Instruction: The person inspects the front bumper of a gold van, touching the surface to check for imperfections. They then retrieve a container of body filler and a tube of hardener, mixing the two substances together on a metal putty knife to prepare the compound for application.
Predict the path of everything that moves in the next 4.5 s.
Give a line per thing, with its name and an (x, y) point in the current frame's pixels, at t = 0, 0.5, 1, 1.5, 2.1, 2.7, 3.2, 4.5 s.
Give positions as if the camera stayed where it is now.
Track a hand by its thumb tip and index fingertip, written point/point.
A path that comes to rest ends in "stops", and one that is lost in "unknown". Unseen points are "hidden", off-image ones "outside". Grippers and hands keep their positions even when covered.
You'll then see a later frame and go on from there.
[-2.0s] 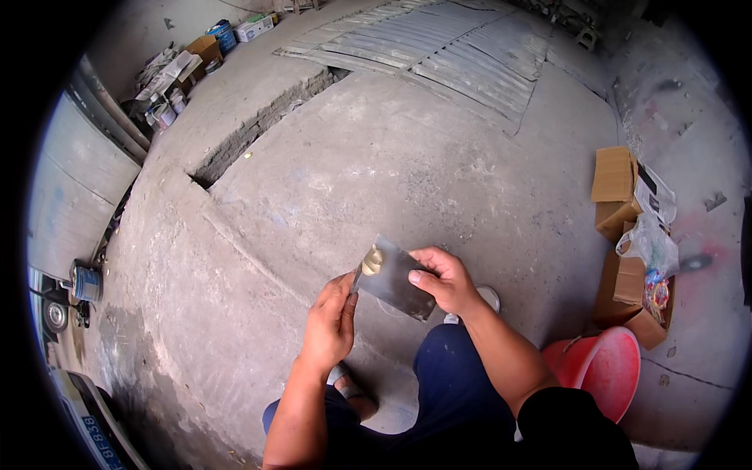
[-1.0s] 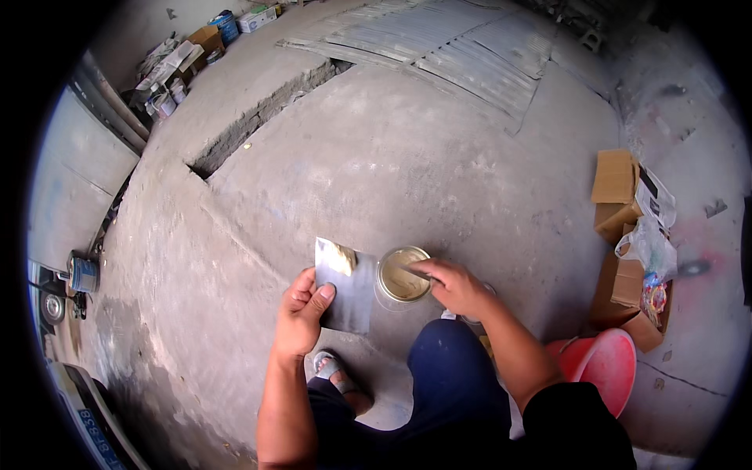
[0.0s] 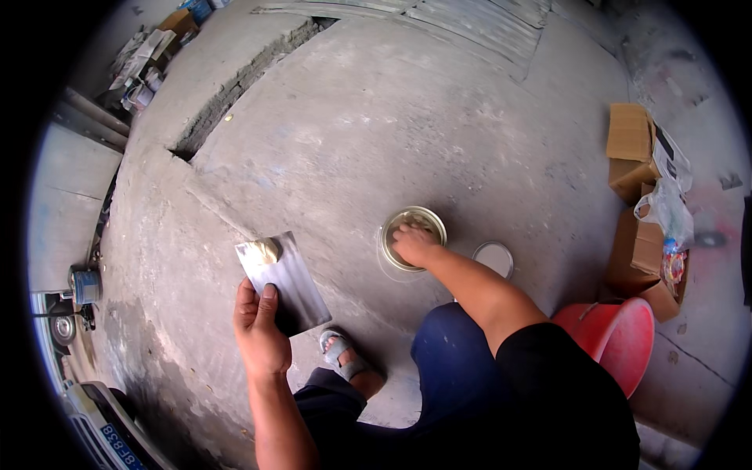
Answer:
metal putty scraper with filler blob: (283, 283) (287, 276) (342, 280) (364, 299) (374, 295) (365, 278) (355, 296) (356, 278)
plain metal putty scraper: (421, 233) (425, 229) (430, 223) (398, 268) (404, 246) (413, 263) (392, 277) (413, 266)
left hand: (268, 288)/(266, 266) (273, 279)/(274, 260) (328, 280)/(330, 253) (351, 291)/(356, 260) (352, 291)/(354, 260) (367, 292)/(360, 254) (342, 292)/(342, 257) (373, 299)/(361, 252)
right hand: (402, 249)/(402, 250) (414, 248)/(410, 247) (471, 239)/(460, 229) (448, 290)/(431, 289) (441, 261)/(420, 258) (436, 265)/(429, 234) (451, 284)/(424, 286) (422, 262)/(417, 237)

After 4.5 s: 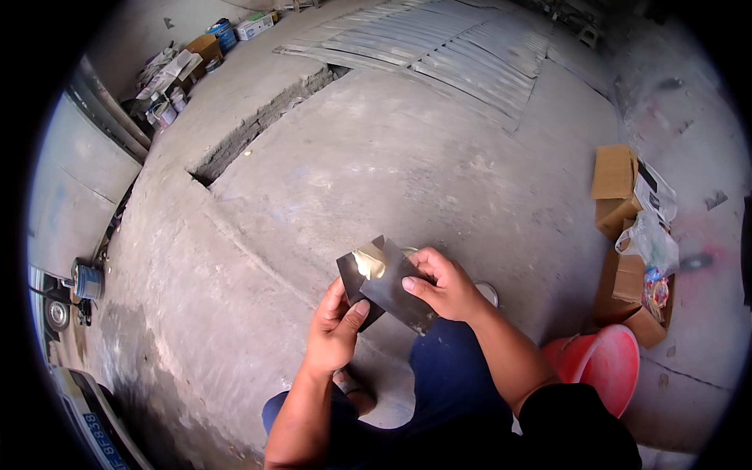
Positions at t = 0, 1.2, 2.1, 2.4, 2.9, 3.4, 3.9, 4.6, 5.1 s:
metal putty scraper with filler blob: (354, 288) (394, 311) (314, 303) (309, 296) (294, 292) (288, 296) (293, 299) (305, 291) (301, 294)
plain metal putty scraper: (398, 286) (398, 257) (322, 276) (319, 269) (302, 261) (295, 265) (302, 269) (313, 256) (301, 255)
round metal can lid: (485, 295) (485, 295) (474, 304) (485, 296) (412, 269) (404, 266) stops
white hardener tube: (450, 320) (450, 320) (450, 320) (450, 320) (450, 320) (450, 320) (446, 319) (413, 302) (421, 283)
left hand: (365, 305)/(359, 269) (382, 312)/(385, 286) (301, 307)/(294, 280) (298, 302)/(291, 276) (285, 298)/(276, 274) (278, 303)/(269, 278) (283, 306)/(275, 281) (296, 296)/(291, 273) (294, 298)/(288, 275)
right hand: (405, 282)/(402, 264) (415, 279)/(414, 258) (482, 320)/(489, 324) (495, 305)/(500, 306) (419, 303)/(411, 296) (437, 297)/(440, 289) (441, 327)/(453, 318) (412, 315)/(418, 301) (419, 282)/(416, 274)

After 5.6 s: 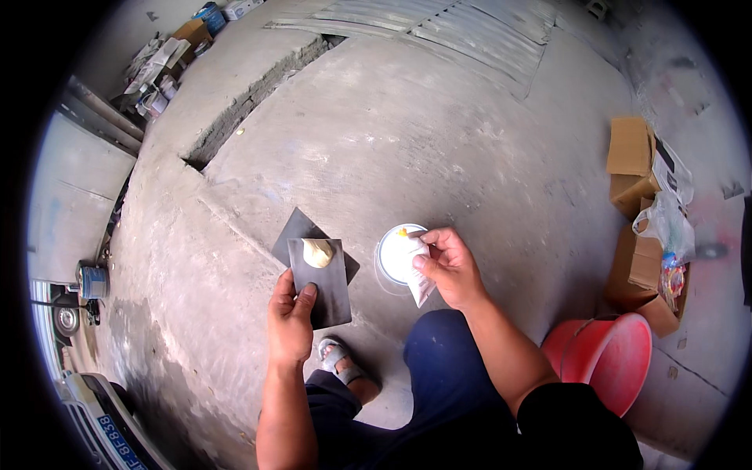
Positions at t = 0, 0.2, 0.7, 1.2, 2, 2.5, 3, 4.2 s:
metal putty scraper with filler blob: (320, 283) (327, 278) (334, 275) (340, 273) (347, 273) (347, 274) (343, 280) (308, 279)
plain metal putty scraper: (305, 233) (309, 229) (313, 227) (321, 228) (326, 227) (326, 228) (329, 228) (326, 256)
white hardener tube: (416, 267) (397, 277) (375, 286) (371, 285) (375, 283) (376, 283) (425, 248) (418, 257)
left hand: (311, 286)/(306, 263) (319, 282)/(314, 259) (324, 281)/(318, 258) (330, 281)/(324, 260) (335, 280)/(329, 258) (336, 280)/(332, 257) (333, 282)/(336, 257) (294, 282)/(293, 256)
right hand: (417, 260)/(423, 242) (399, 267)/(406, 250) (377, 267)/(369, 247) (374, 264)/(367, 261) (375, 262)/(371, 269) (379, 265)/(373, 268) (424, 229)/(426, 210) (494, 331)/(505, 331)

